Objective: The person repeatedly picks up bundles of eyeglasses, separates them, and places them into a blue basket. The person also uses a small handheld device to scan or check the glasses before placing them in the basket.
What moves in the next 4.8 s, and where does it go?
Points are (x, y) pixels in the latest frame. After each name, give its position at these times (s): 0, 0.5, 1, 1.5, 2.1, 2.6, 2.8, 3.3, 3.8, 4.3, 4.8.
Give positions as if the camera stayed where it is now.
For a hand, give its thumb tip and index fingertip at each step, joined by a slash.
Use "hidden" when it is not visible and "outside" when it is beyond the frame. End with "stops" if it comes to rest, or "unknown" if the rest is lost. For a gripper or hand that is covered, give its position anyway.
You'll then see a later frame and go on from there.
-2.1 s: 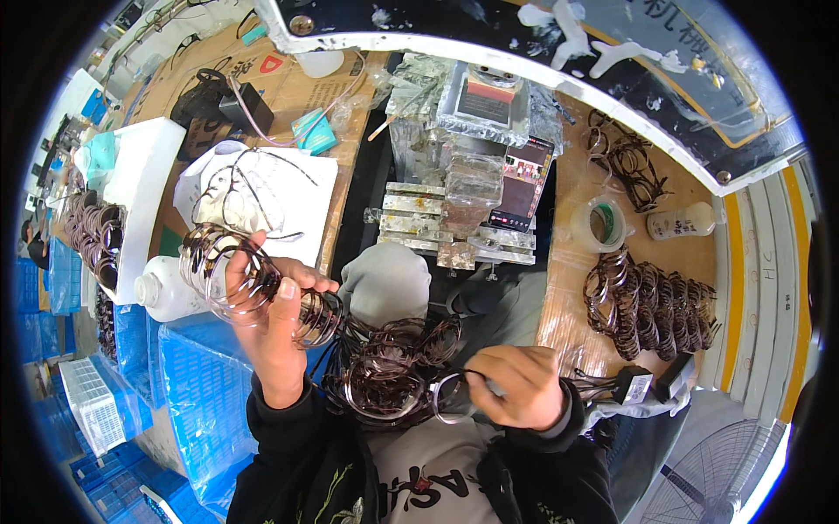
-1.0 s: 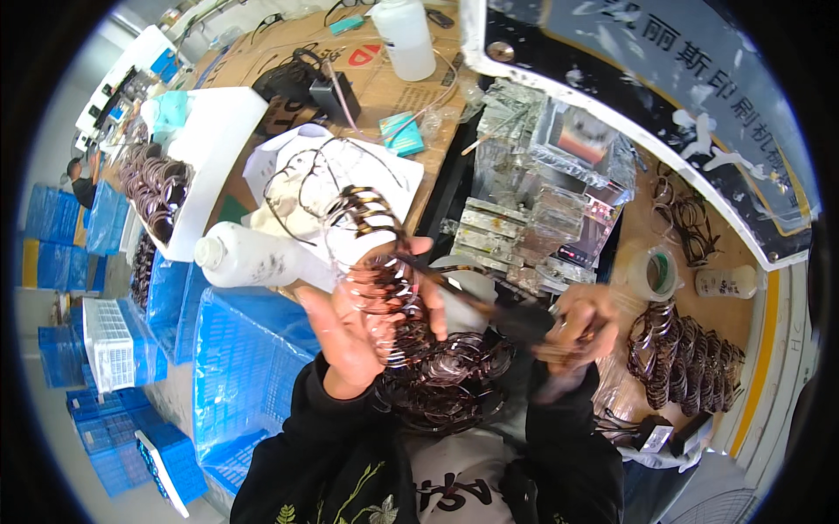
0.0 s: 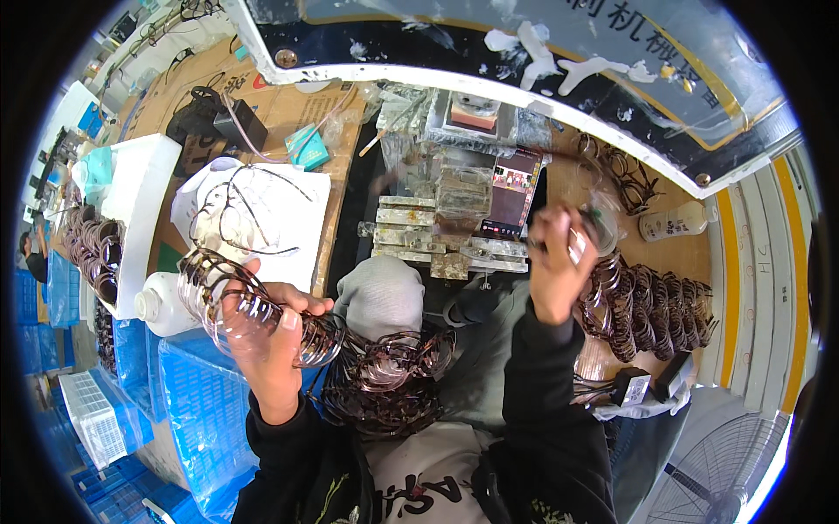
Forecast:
bundle of tortoiseshell eyeglass frames: (256, 308) (264, 313) (322, 302) (241, 314) (244, 321) (245, 319) (248, 316) (309, 317) (340, 305) (215, 438) (323, 465)
tortoiseshell eyeglass frame: (574, 210) (531, 162) (394, 356) hidden hidden hidden hidden hidden hidden hidden hidden
tortoiseshell eyeglass frame: hidden hidden hidden hidden (460, 358) (529, 167) (530, 167) (412, 397) hidden hidden hidden
left hand: (297, 314)/(252, 262) (215, 324)/(279, 261) (243, 356)/(341, 268) (294, 340)/(250, 265) (250, 317)/(226, 263) (238, 323)/(231, 271) (242, 314)/(240, 269) (214, 319)/(314, 277) (335, 486)/(262, 322) (222, 431)/(217, 425) (322, 455)/(313, 466)
right hand: (551, 221)/(550, 209) (524, 185)/(518, 175) (447, 333)/(432, 313) (446, 325)/(443, 297) (500, 324)/(505, 316) (527, 181)/(518, 182) (529, 181)/(517, 182) (466, 338)/(472, 334) (401, 366)/(392, 360) (498, 305)/(501, 282) (495, 307)/(504, 279)

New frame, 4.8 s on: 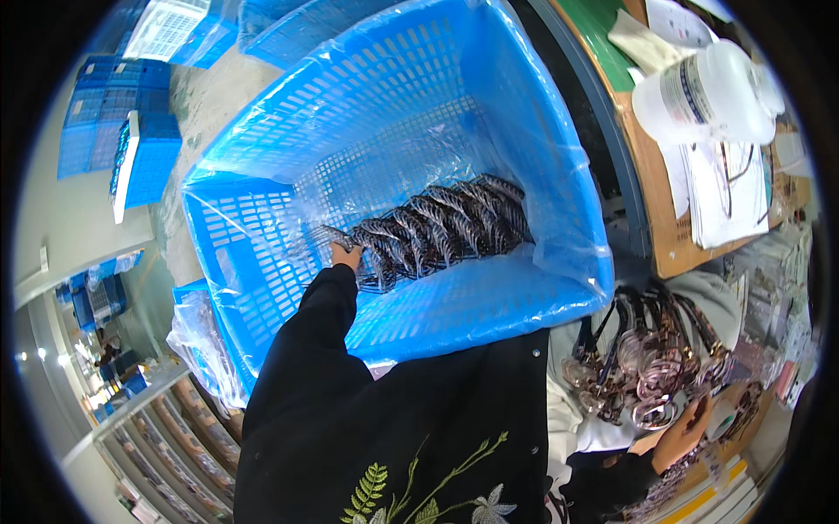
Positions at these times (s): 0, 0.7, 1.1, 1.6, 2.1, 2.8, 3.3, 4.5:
tortoiseshell eyeglass frame: hidden (689, 363) (720, 455) (763, 386) (735, 398) (785, 324) (775, 338) hidden
tortoiseshell eyeglass frame: hidden hidden hidden hidden hidden (745, 425) (765, 374) hidden
left hand: (359, 247)/(335, 243) (330, 225)/(327, 226) (321, 160)/(324, 155) (730, 326)/(729, 317) (733, 432)/(780, 370) (781, 345)/(787, 299) (772, 361)/(769, 325) (774, 365)/(794, 298)
right hand: (697, 402)/(708, 393) (700, 380)/(710, 376) (729, 465)/(732, 458) (760, 384)/(764, 375) (733, 405)/(745, 407) (738, 435)/(745, 432) (761, 382)/(767, 377) (741, 431)/(741, 428)

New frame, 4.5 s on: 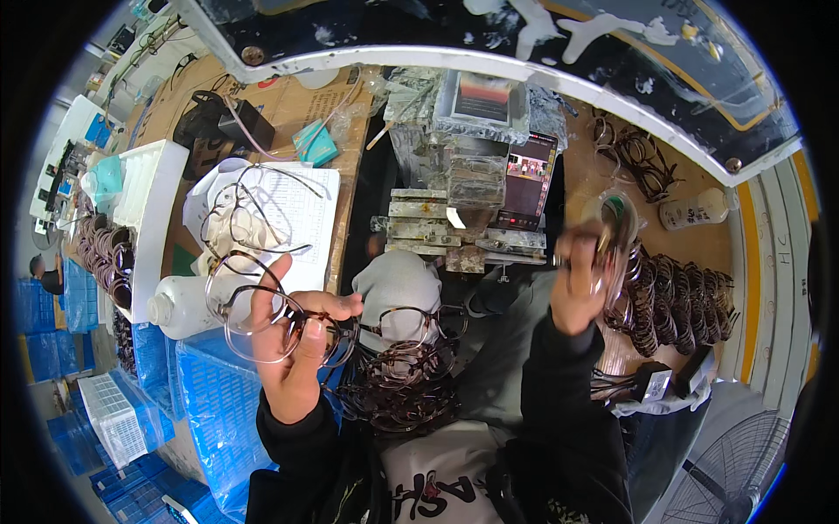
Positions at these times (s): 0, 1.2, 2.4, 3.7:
second bundle of tortoiseshell eyeglass frames: (278, 314) (264, 310) (297, 304) (241, 330)
left hand: (323, 323)/(283, 256) (293, 320)/(278, 267) (334, 374)/(347, 263) (266, 331)/(235, 286)
right hand: (577, 238)/(573, 237) (459, 311)/(452, 297) (454, 312)/(438, 293) (540, 165)/(534, 159)

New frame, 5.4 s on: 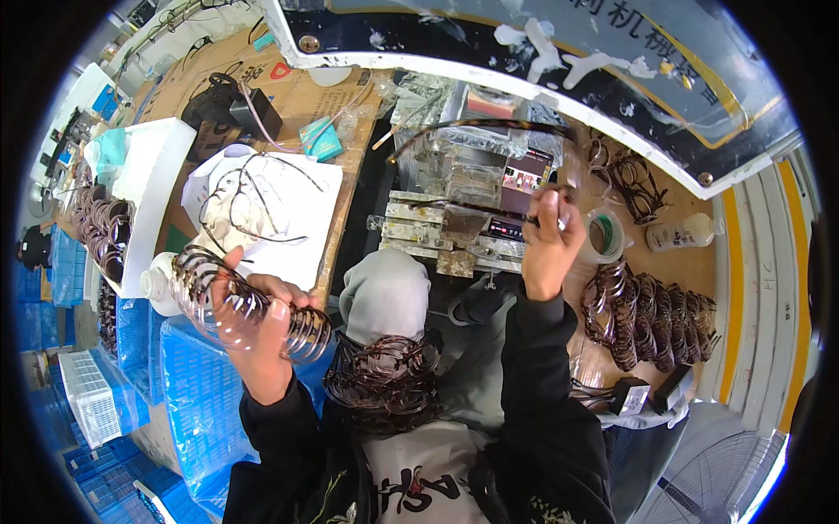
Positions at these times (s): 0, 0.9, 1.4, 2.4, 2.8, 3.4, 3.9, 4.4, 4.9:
second bundle of tortoiseshell eyeglass frames: (246, 304) (298, 298) (296, 294) (252, 300) (262, 295) (274, 316) (273, 326) (226, 425) (306, 468)
tortoiseshell eyeglass frame: hidden (419, 378) (376, 352) hidden hidden hidden hidden hidden hidden
tortoiseshell eyeglass frame: hidden hidden hidden (402, 401) (582, 184) (546, 165) (384, 374) hidden hidden
left hand: (284, 304)/(239, 250) (219, 318)/(331, 263) (223, 337)/(337, 269) (291, 299)/(255, 250) (298, 308)/(274, 256) (238, 315)/(281, 274) (217, 343)/(312, 297) (266, 448)/(220, 415) (312, 456)/(304, 466)
right hand: (552, 198)/(541, 199) (461, 325)/(459, 311) (434, 337)/(420, 325) (431, 395)/(429, 386) (556, 211)/(553, 203) (538, 187)/(535, 176) (445, 346)/(432, 346) (339, 414)/(318, 400) (425, 336)/(422, 308)

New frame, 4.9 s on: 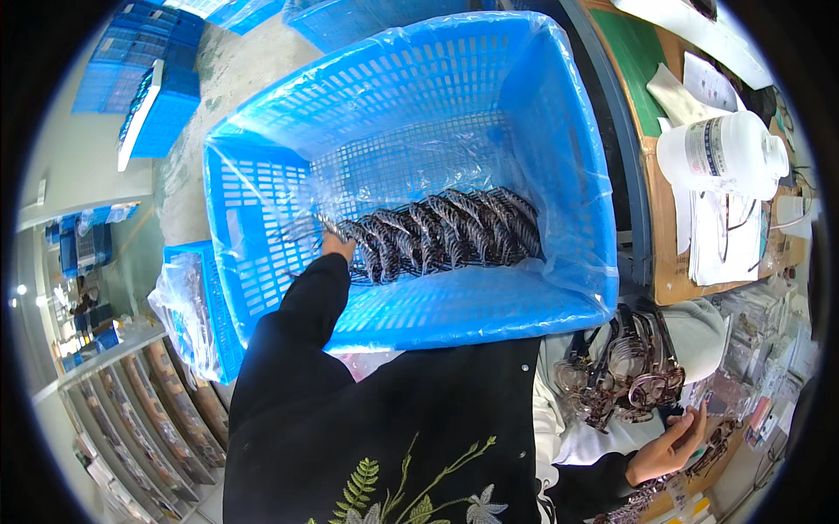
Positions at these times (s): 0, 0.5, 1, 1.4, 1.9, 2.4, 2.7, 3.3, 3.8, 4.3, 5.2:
second bundle of tortoiseshell eyeglass frames: (330, 238) (352, 244) (349, 227) hidden hidden hidden hidden hidden hidden hidden hidden
loose pile of brown eyeglass frames: (619, 367) (619, 367) (619, 367) (619, 367) (627, 353) (648, 358) (648, 358) (653, 371) (659, 379) (672, 387) (687, 402)
tortoiseshell eyeglass frame: hidden hidden hidden hidden hidden hidden hidden (671, 397) (732, 436) (735, 425) (765, 339)
left hand: (352, 239)/(330, 233) (364, 245)/(363, 250) (345, 182)/(343, 181) (561, 323)/(618, 292) (549, 362)/(624, 343) (595, 370)/(646, 344) (597, 373)/(649, 343) (613, 392)/(651, 333) (660, 356)/(683, 330) (688, 356)/(702, 350) (765, 343)/(776, 299)
right hand: (691, 417)/(703, 404) (670, 406)/(681, 394) outside outside outside outside (692, 457)/(705, 437) (673, 406)/(682, 406) (730, 435)/(730, 425) (738, 422)/(736, 413) (696, 438)/(699, 437)

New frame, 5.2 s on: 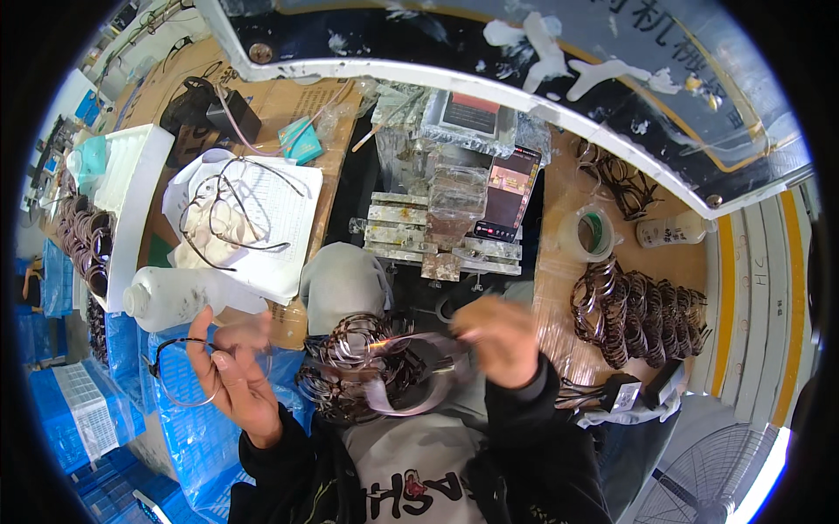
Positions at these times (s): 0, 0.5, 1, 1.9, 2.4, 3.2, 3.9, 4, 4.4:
tortoiseshell eyeglass frame: (210, 367) (237, 355) (288, 337) (254, 390) (257, 386) (256, 348) (339, 251) (359, 215) (365, 192)
tortoiseshell eyeglass frame: (426, 367) (512, 169) (533, 224) hidden hidden hidden hidden hidden hidden
tortoiseshell eyeglass frame: hidden hidden hidden hidden hidden (390, 312) (577, 232) (550, 218) (516, 206)
left hand: (219, 354)/(207, 305) (244, 360)/(234, 306) (333, 336)/(325, 303) (307, 368)/(275, 364) (314, 360)/(288, 349) (305, 333)/(309, 333) (382, 248)/(390, 237) (390, 219)/(397, 205) (389, 200)/(389, 192)
right hand: (464, 323)/(463, 319) (523, 179)/(517, 176) (532, 211)/(524, 206) (478, 227)/(479, 205) (438, 220)/(439, 196) (410, 327)/(403, 294) (549, 231)/(537, 225) (541, 203)/(535, 197) (518, 180)/(512, 186)

